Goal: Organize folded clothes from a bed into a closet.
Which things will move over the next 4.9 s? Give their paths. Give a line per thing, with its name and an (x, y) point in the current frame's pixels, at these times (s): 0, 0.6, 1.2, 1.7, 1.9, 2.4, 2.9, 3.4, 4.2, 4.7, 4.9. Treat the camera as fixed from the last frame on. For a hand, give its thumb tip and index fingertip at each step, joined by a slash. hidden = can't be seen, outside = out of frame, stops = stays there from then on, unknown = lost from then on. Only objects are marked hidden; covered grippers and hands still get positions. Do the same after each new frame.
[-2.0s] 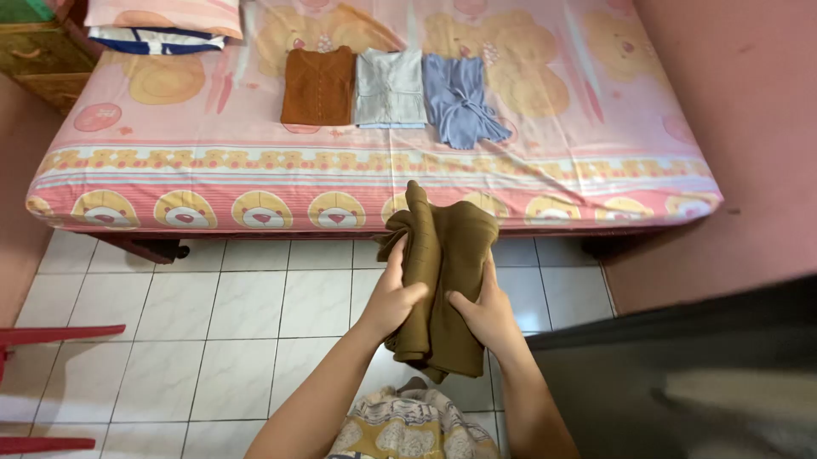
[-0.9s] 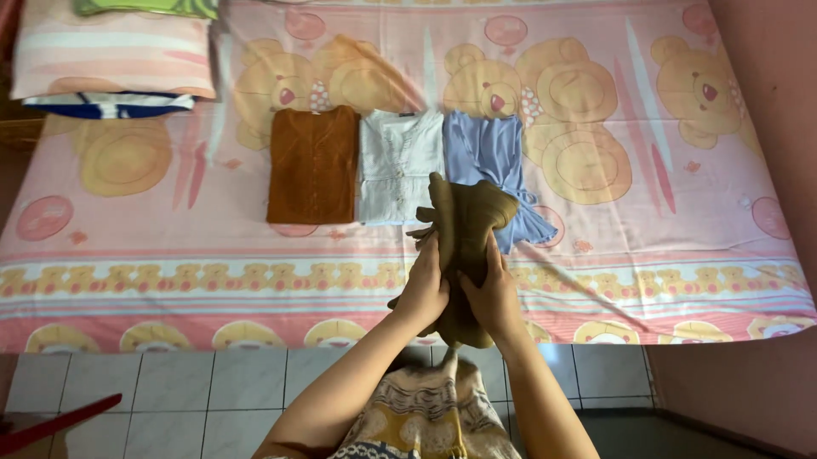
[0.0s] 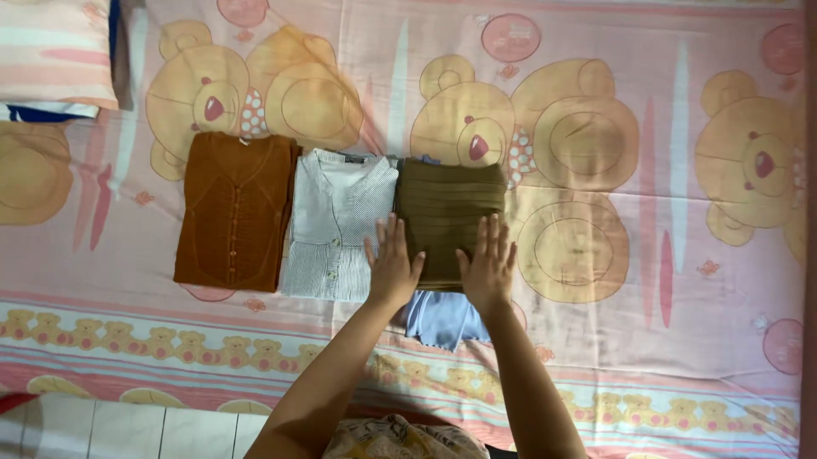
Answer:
olive green folded garment: (449, 223) (469, 239) (469, 239) (469, 239) (469, 239) (469, 239) (469, 239) hidden hidden hidden hidden
left hand: (422, 253)/(397, 220) (431, 267)/(417, 233) (412, 335)/(396, 290) (375, 456)/(357, 408) outside/(352, 449) outside outside outside outside outside outside
right hand: (459, 251)/(487, 218) (453, 256)/(471, 227) (434, 342)/(470, 305) outside/(431, 450) outside outside outside outside outside outside outside

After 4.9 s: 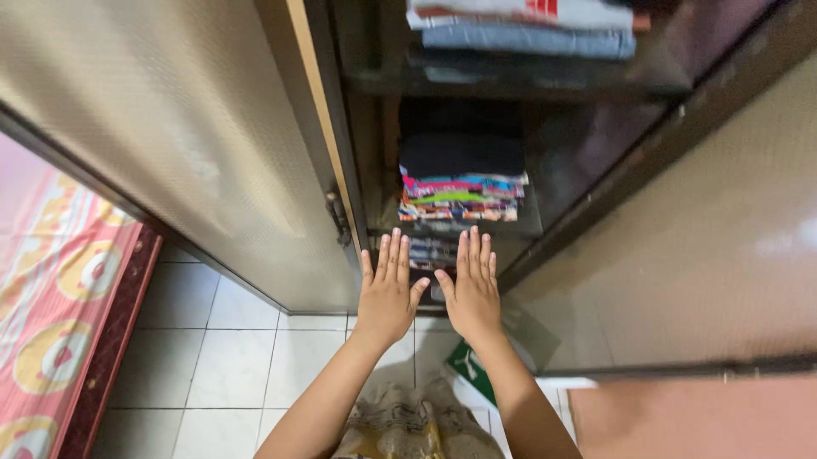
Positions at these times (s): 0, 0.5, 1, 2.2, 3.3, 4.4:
black and blue folded clothes: (462, 138) (462, 138) (462, 138) (466, 194) (457, 190) (450, 184)
left hand: (427, 280)/(401, 238) (439, 244)/(417, 211) (452, 248)/(447, 241) (438, 186)/(411, 157) (426, 184)/(395, 166) (407, 191)/(359, 182)
right hand: (438, 271)/(467, 233) (460, 230)/(486, 193) (481, 204)/(481, 186) (517, 194)/(528, 186) (496, 188)/(516, 176) (496, 201)/(513, 190)

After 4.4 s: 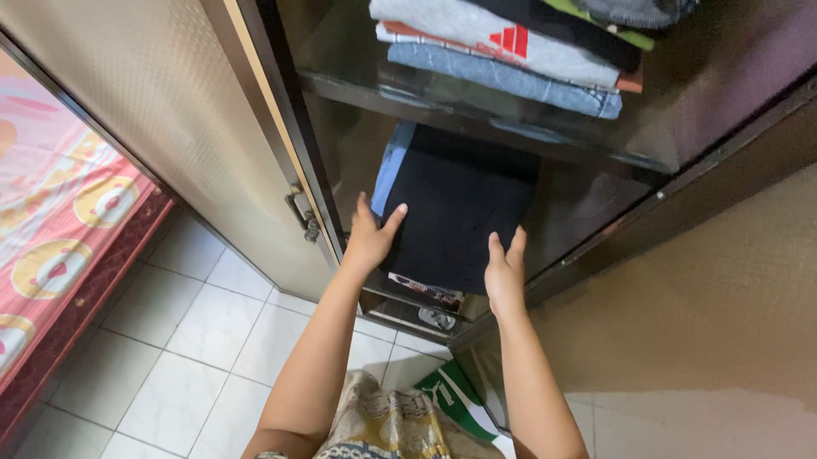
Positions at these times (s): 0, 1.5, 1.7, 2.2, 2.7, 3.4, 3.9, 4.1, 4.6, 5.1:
black and blue folded clothes: (453, 208) (453, 236) (440, 243) (427, 265) (405, 300) (293, 430) outside outside outside outside
left hand: (403, 209)/(359, 191) (404, 260)/(388, 226) (405, 253)/(387, 222) (395, 293)/(370, 240) (373, 328)/(346, 266) (286, 434)/(232, 397) outside outside outside outside
right hand: (495, 234)/(518, 224) (482, 261)/(510, 250) (480, 263)/(498, 247) (488, 295)/(485, 273) (449, 318)/(457, 296) (366, 385)/(365, 355) outside/(262, 392) outside/(208, 419) outside outside

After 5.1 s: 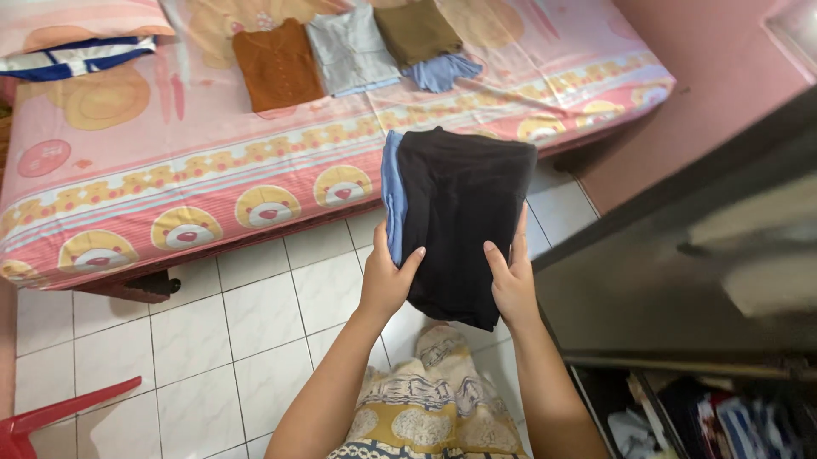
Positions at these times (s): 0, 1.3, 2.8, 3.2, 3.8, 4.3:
black and blue folded clothes: (458, 224) (425, 73) (400, 34) (400, 50) (399, 61) (402, 49)
left hand: (421, 249)/(394, 215) (403, 76)/(378, 62) (391, 48)/(371, 56) (390, 71)/(375, 82) (390, 77)/(384, 82) (402, 62)/(393, 59)
right hand: (487, 244)/(518, 202) (448, 67)/(455, 50) (421, 20)/(418, 4) (425, 30)/(425, 24) (416, 24)/(415, 12) (411, 47)/(411, 56)

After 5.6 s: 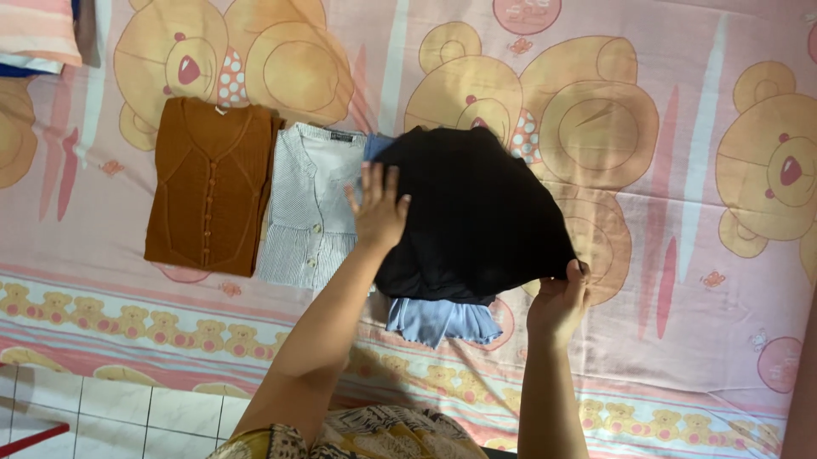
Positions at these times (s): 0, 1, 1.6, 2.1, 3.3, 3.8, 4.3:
black and blue folded clothes: (462, 213) (422, 239) stops
left hand: (406, 197)/(391, 168) (407, 288)/(388, 250) (375, 400)/(351, 347) outside outside outside outside
right hand: (576, 264)/(567, 266) (436, 287)/(450, 254) (395, 396)/(425, 359) outside outside outside outside

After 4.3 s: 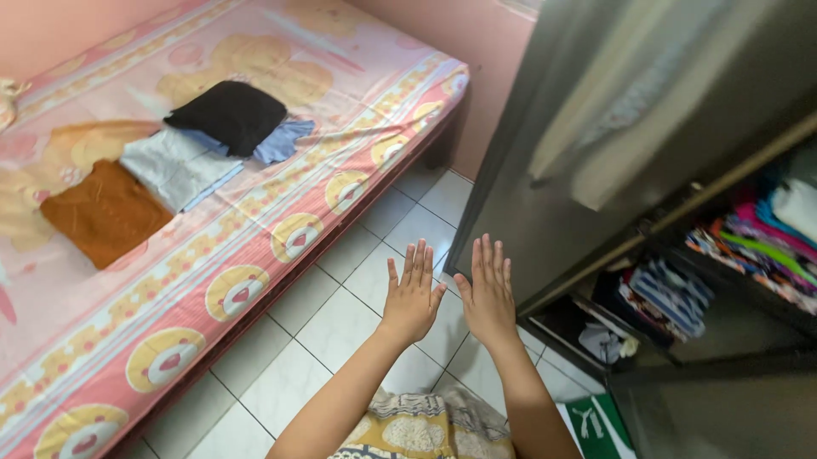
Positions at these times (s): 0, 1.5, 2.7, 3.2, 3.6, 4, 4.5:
left hand: (443, 285)/(426, 248) (606, 336)/(603, 291) (693, 302)/(691, 263) (732, 237)/(729, 199) (751, 209)/(749, 171) (754, 199)/(749, 162) (760, 181)/(767, 136)
right hand: (455, 274)/(479, 239) (623, 341)/(662, 321) (712, 317)/(747, 302) (745, 254)/(785, 237) (768, 227)/(812, 210) (768, 213)/(812, 193) (778, 197)/outside

